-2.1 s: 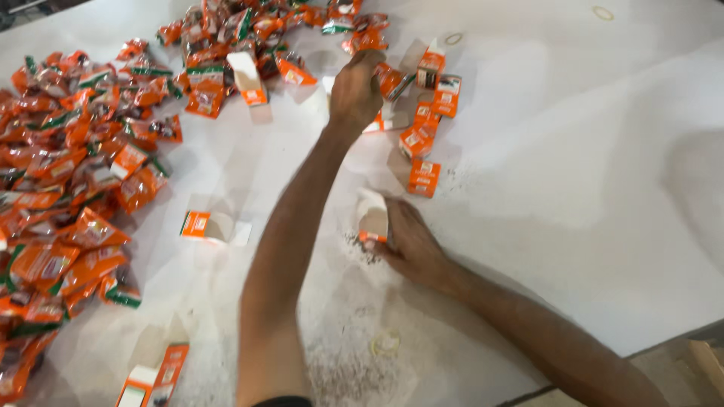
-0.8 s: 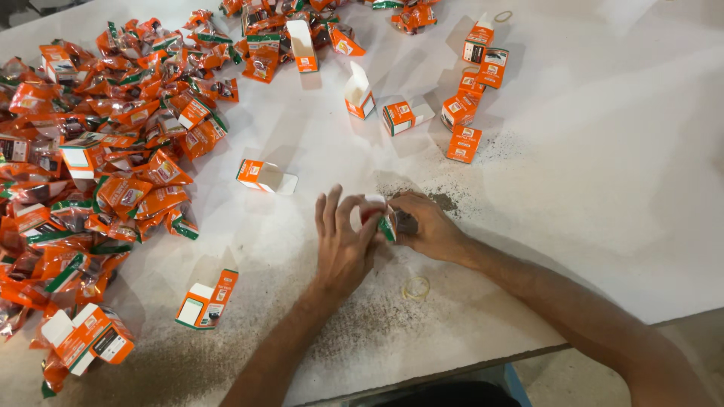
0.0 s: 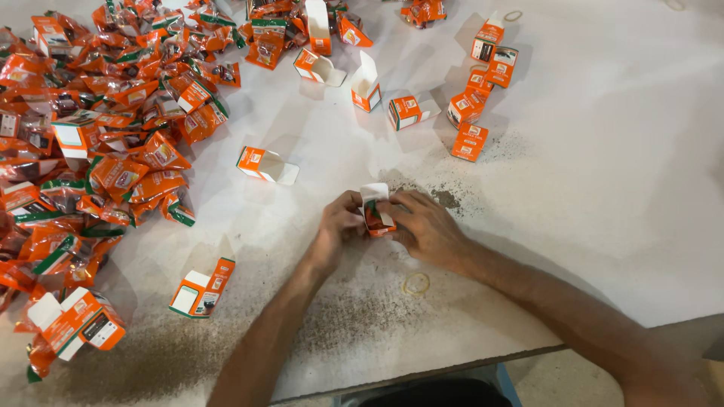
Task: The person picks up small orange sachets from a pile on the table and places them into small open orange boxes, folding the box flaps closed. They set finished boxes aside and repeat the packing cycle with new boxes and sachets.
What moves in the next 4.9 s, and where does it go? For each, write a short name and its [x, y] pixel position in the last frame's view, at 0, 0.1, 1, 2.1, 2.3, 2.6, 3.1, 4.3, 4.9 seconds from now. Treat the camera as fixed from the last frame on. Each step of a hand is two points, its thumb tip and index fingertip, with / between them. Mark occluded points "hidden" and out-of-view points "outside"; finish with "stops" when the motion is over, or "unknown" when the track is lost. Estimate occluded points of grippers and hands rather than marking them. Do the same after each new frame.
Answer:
small orange box: [379, 214] [378, 213] [383, 216] [444, 106] [444, 106] [444, 106] hidden hidden hidden
small orange box: [407, 111] [407, 111] [407, 111] [406, 102] [435, 142] [396, 192] [397, 186] [379, 220] [381, 226]
small orange box: [260, 164] [260, 164] [260, 164] [260, 164] [260, 164] [260, 164] [301, 165] [421, 130] [421, 130]
small orange box: [201, 289] [201, 289] [201, 289] [201, 289] [201, 289] [201, 289] [246, 276] [238, 192] [238, 192]
orange sachet: hidden hidden hidden hidden hidden hidden hidden [329, 224] [382, 236]
left hand: [359, 219]/[369, 208] [366, 205]/[368, 208] [381, 229]/[381, 216] [404, 123]/[397, 96] [427, 174]/[422, 148] [242, 172]/[186, 149] [242, 127]/[206, 114] [322, 231]/[332, 206] [381, 249]/[384, 225]
right hand: [395, 238]/[381, 209] [392, 237]/[381, 208] [388, 236]/[403, 203] [417, 187]/[414, 166] [431, 174]/[432, 153] [403, 212]/[406, 182] [402, 209]/[405, 174] [390, 242]/[387, 202] [390, 252]/[385, 213]

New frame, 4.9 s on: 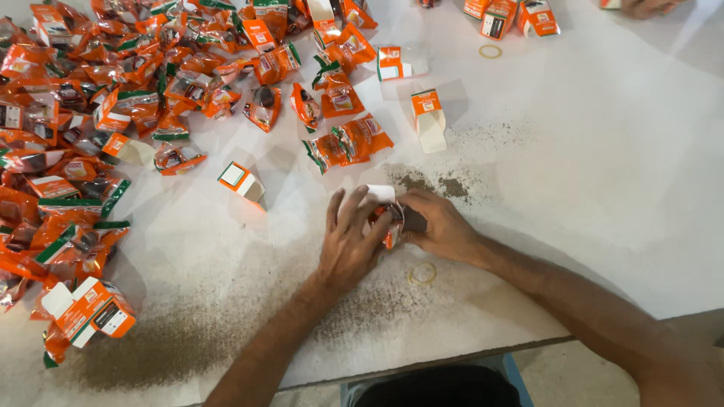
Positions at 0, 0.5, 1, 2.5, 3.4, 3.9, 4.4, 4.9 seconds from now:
small orange box: [387, 215] [385, 214] [384, 214] [456, 156] [569, 73] stops
small orange box: [429, 115] [429, 115] [429, 115] [429, 115] [409, 177] [402, 191] [398, 197] [397, 201]
orange sachet: [368, 136] [368, 136] [368, 136] [368, 136] [369, 139] [402, 201] [395, 197] [396, 202]
left hand: [387, 239]/[391, 214] [379, 212]/[352, 183] [363, 205]/[380, 199] [382, 221]/[376, 201] [366, 151]/[367, 127] [405, 217]/[404, 191] [394, 193]/[376, 176] [373, 202]/[388, 198]
right hand: [396, 241]/[391, 202] [397, 237]/[396, 193] [395, 234]/[390, 204] [462, 167]/[466, 135] [416, 196]/[418, 162] [405, 224]/[403, 191] [404, 223]/[400, 183] [402, 226]/[402, 199]

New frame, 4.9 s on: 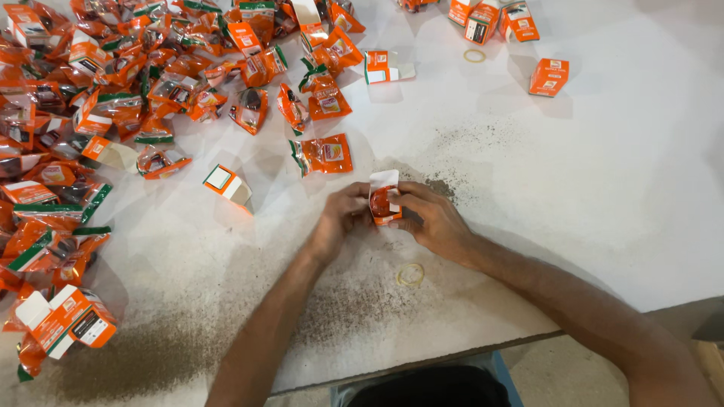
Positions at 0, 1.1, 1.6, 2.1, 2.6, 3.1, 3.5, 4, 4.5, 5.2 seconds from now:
small orange box: [385, 202] [396, 211] [519, 60] stops
small orange box: [382, 67] [382, 67] [382, 67] [424, 163] [384, 200] [385, 203] [373, 201] [371, 203] [379, 208] [388, 188]
orange sachet: [322, 155] [322, 155] [322, 155] [322, 155] [316, 170] [380, 203] [372, 202] [371, 206] hidden hidden
left hand: [361, 204]/[376, 200] [388, 233]/[394, 212] [370, 96]/[371, 49] [384, 187]/[394, 151] [317, 192]/[325, 177] [388, 225]/[381, 203] [373, 201]/[348, 181] [361, 211]/[372, 192] [378, 225]/[377, 201] [371, 223]/[368, 201]
right hand: [390, 227]/[390, 201] [391, 228]/[393, 211] [408, 189]/[418, 146] [416, 184]/[424, 145] [388, 226]/[386, 188] [386, 230]/[378, 191] [384, 231]/[383, 186] [386, 225]/[376, 197] [382, 222]/[396, 191] [399, 211]/[387, 198]

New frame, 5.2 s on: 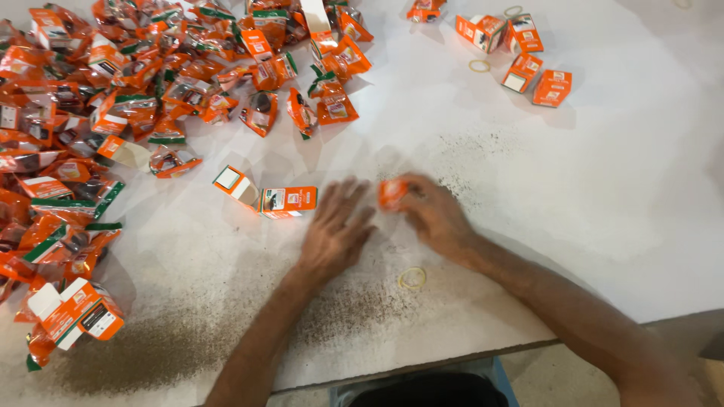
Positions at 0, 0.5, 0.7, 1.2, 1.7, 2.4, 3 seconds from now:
small orange box: [394, 193] [523, 97] stops
small orange box: [288, 200] [399, 187] [405, 181] [396, 200] [392, 202] [387, 208] [384, 206]
orange sachet: [335, 107] [335, 107] [339, 104] [355, 155] [392, 200] [386, 207] [377, 203]
left hand: [376, 227]/[374, 205] [380, 198]/[381, 184] [355, 98]/[327, 73] [352, 173]/[348, 156] [394, 225]/[388, 200] [385, 206]/[380, 204] [383, 206]/[380, 202]
right hand: [404, 216]/[392, 203] [396, 215]/[398, 173] [402, 207]/[416, 164] [392, 232]/[399, 193] [386, 233]/[390, 202] [388, 237]/[389, 196] [394, 228]/[391, 199]

